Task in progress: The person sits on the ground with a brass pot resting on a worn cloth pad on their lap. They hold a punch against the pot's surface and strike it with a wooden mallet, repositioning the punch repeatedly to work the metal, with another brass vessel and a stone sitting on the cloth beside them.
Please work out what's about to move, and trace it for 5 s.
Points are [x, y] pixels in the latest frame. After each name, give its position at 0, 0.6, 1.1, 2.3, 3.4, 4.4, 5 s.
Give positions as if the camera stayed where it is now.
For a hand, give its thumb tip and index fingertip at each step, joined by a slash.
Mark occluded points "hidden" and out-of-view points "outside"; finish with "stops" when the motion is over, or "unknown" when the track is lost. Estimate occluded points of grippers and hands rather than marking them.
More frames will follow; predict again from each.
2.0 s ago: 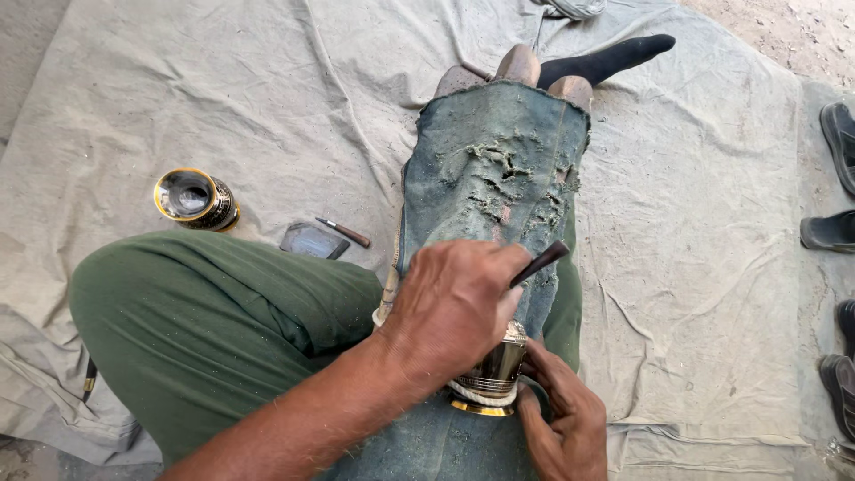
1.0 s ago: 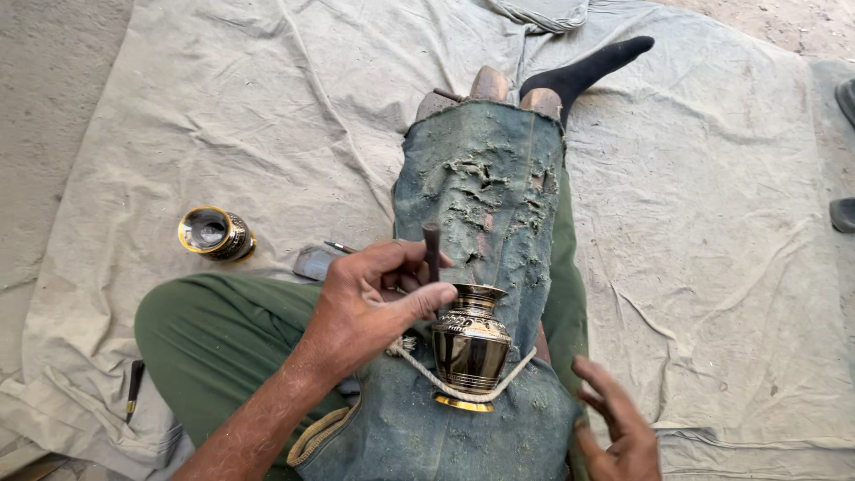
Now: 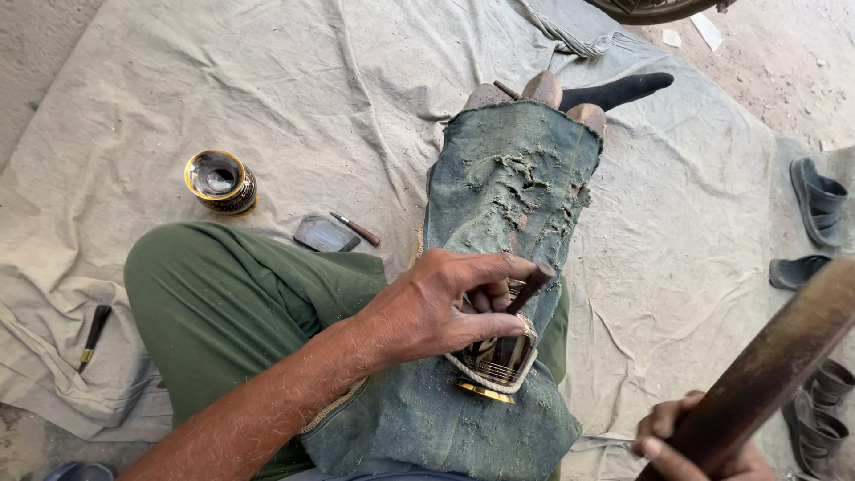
dark metal punch: [526, 294] [512, 310] [474, 304] [450, 306] [499, 315] [565, 388] [579, 416]
wooden mallet stick: [755, 381] [725, 253] [648, 186] [593, 363] [715, 293] [639, 455] outside
black engraved brass pot: [500, 347] [500, 347] [500, 347] [487, 343] [503, 381] stops
left hand: [519, 333]/[537, 273] [516, 346]/[521, 297] [496, 332]/[479, 298] [454, 344]/[456, 308] [516, 345]/[498, 293] [546, 380]/[585, 385] [578, 408]/[575, 419]
right hand: [645, 439]/[682, 409] [708, 339]/[719, 301] [671, 286]/[682, 237] [536, 397]/[551, 357] [630, 382]/[651, 351] [564, 474]/[588, 471] outside

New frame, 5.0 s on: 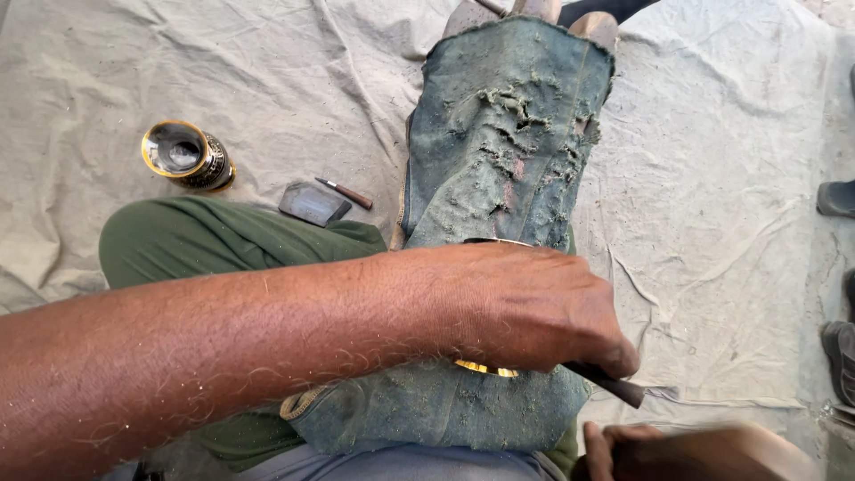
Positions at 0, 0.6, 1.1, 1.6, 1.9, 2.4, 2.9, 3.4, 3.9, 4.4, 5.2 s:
dark metal punch: [594, 377] [597, 333] [602, 352] [587, 345] [574, 303] [519, 267] [497, 270] [513, 255] [582, 289] [588, 332] [582, 310]
wooden mallet stick: [695, 458] [730, 428] [678, 443] [730, 451] [793, 381] [682, 259] [630, 191] [779, 177] [650, 378] [611, 402] [632, 349]
left hand: [593, 369]/[589, 379] [561, 353]/[629, 333] [586, 336]/[611, 353] [567, 340]/[591, 345] [549, 330]/[590, 297] [527, 308]/[523, 248] [515, 305]/[500, 254] [535, 292]/[521, 247] [552, 321]/[600, 284] [565, 333]/[601, 330] [557, 302]/[594, 299]
right hand: [596, 420]/[605, 446] [624, 435]/[666, 423] [567, 435]/[603, 426] [584, 429]/[617, 416] [685, 415]/[726, 383] [713, 316]/[688, 231] [672, 268]/[668, 168] [647, 270]/[692, 226] [560, 411]/[592, 398] [553, 415]/[577, 413] [597, 412]/[619, 384]

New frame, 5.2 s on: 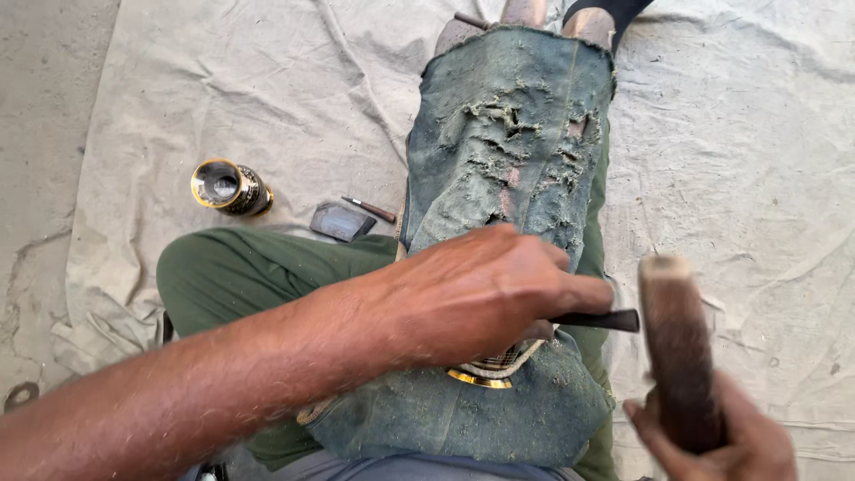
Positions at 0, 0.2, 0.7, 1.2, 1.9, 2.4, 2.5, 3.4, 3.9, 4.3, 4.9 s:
dark metal punch: [588, 319] [562, 285] [504, 268] [489, 271] [523, 269] [543, 271] [558, 275] [606, 361] [595, 291] [490, 296] [541, 286]
wooden mallet stick: [681, 358] [792, 362] [729, 128] outside [654, 239] [689, 240] [836, 204] [727, 457] [768, 468] [774, 281] [771, 198]
left hand: [560, 312]/[600, 307] [547, 316]/[574, 271] [515, 300]/[498, 255] [510, 293]/[485, 265] [532, 300]/[517, 247] [542, 307]/[533, 264] [550, 314]/[554, 267] [603, 343]/[582, 355] [586, 321]/[633, 289] [529, 317]/[496, 289] [545, 318]/[544, 269]
right hand: [642, 427]/[667, 396] [717, 321]/[775, 284] [686, 272]/[701, 216] [752, 254]/[794, 226] [697, 277]/[680, 192] [717, 310]/[725, 226] [721, 336]/[732, 258] [607, 438]/[643, 435] [658, 434]/[700, 426] [690, 394]/[707, 334] [766, 290]/[781, 245]

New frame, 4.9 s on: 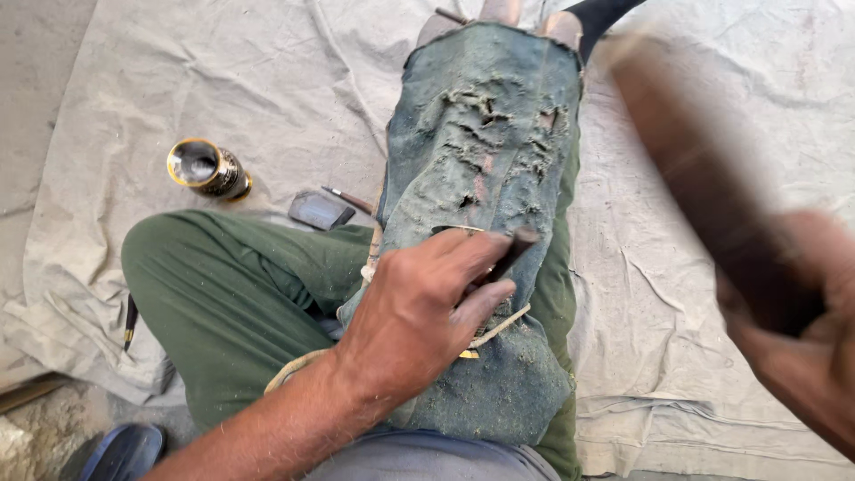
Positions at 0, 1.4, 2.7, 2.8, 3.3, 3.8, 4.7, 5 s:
dark metal punch: [506, 262] [574, 308] [563, 361] [562, 369] [557, 271] [441, 243] [507, 243] [557, 276]
wooden mallet stick: [715, 194] [649, 365] [643, 420] [722, 476] [703, 423] [646, 214] outside [749, 321]
left hand: [509, 293]/[509, 246] [536, 296]/[544, 302] [553, 344]/[545, 353] [548, 352]/[547, 360] [542, 293]/[594, 278] [473, 265]/[441, 250] [510, 282]/[520, 223] [525, 304]/[571, 267]
right hand: [710, 278]/[723, 237] [603, 429]/[627, 390] [595, 434]/[622, 421] [595, 426]/[599, 425] [598, 406]/[626, 402] [716, 275]/[705, 185] [788, 314]/[825, 261] [675, 395]/[723, 353]

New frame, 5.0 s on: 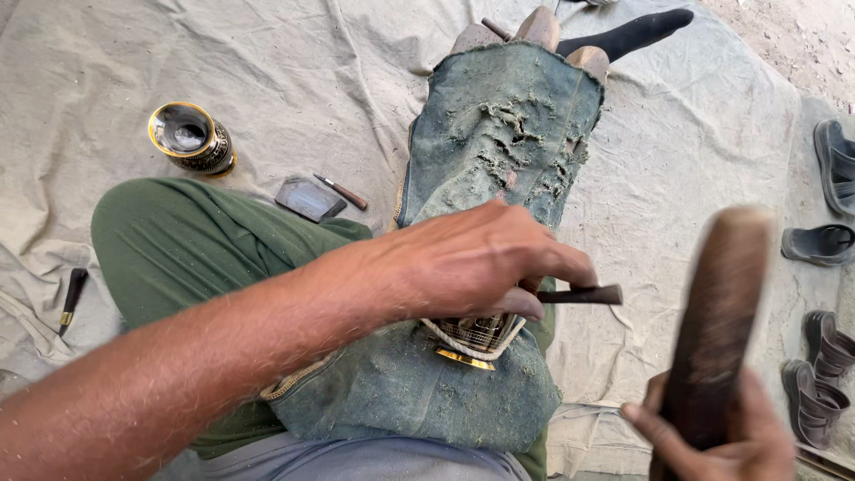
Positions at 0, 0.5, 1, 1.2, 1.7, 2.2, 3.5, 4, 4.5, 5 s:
dark metal punch: [568, 297] [572, 326] [565, 331] [556, 298] [489, 258] [481, 254] [531, 275] [545, 292] [553, 304] [559, 305]
wooden mallet stick: [708, 347] [695, 414] [723, 425] [675, 360] [631, 229] [637, 208] [623, 344] [703, 402] [655, 351] [674, 338]
left hand: [534, 320]/[581, 289] [529, 344]/[608, 322] [544, 335]/[595, 335] [534, 319]/[572, 292] [501, 286]/[487, 240] [497, 291]/[478, 250] [524, 306]/[538, 249] [526, 322]/[553, 274] [528, 324]/[582, 292] [524, 327]/[568, 295]
right hand: [640, 408]/[683, 373] [623, 430]/[648, 427] [626, 416]/[642, 432] [668, 408]/[699, 382] [666, 274]/[663, 206] [661, 258]/[655, 192] [572, 374]/[592, 350] [632, 371]/[666, 333] [577, 398]/[605, 367] [601, 387]/[619, 358]

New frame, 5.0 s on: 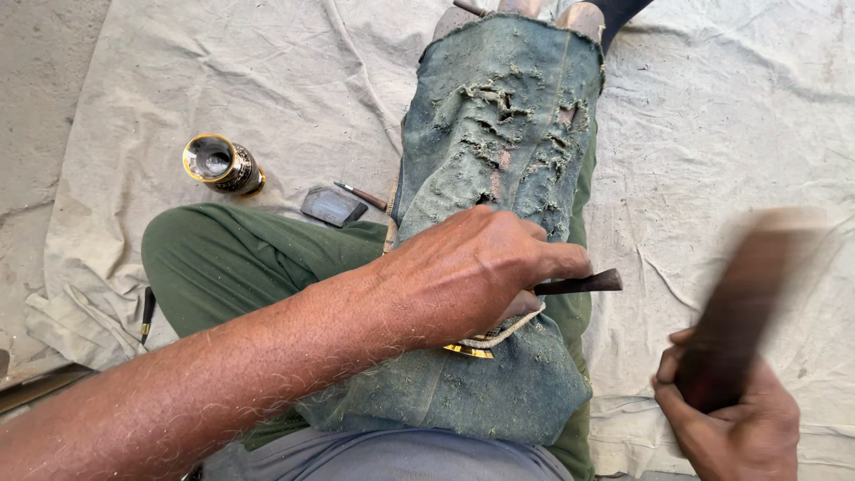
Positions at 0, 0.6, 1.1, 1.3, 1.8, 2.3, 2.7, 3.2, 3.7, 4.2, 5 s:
dark metal punch: [570, 285] [563, 270] [558, 259] [560, 258] [560, 259] [556, 254] [554, 249] stops
wooden mallet stick: [737, 314] [783, 290] [761, 245] [813, 271] [656, 245] [746, 251] [781, 235] [826, 250] [704, 204] [663, 222] outside
left hand: [535, 311]/[580, 273] [538, 300]/[579, 256] [536, 295]/[573, 239] [538, 291]/[570, 236] [537, 294]/[571, 239] [540, 292]/[566, 238] [537, 287]/[562, 232] [538, 282]/[567, 222] [535, 285]/[561, 228] [539, 281]/[562, 218] [538, 285]/[565, 217]
right hand: [653, 374]/[671, 341] [672, 352]/[691, 313] [676, 327]/[705, 287] [693, 307]/[733, 257] [677, 298]/[698, 254] [726, 333]/[739, 282] [731, 324]/[753, 273] [713, 281]/[751, 222] [711, 305]/[727, 250] [701, 308]/[713, 254] [754, 295]/[814, 224]

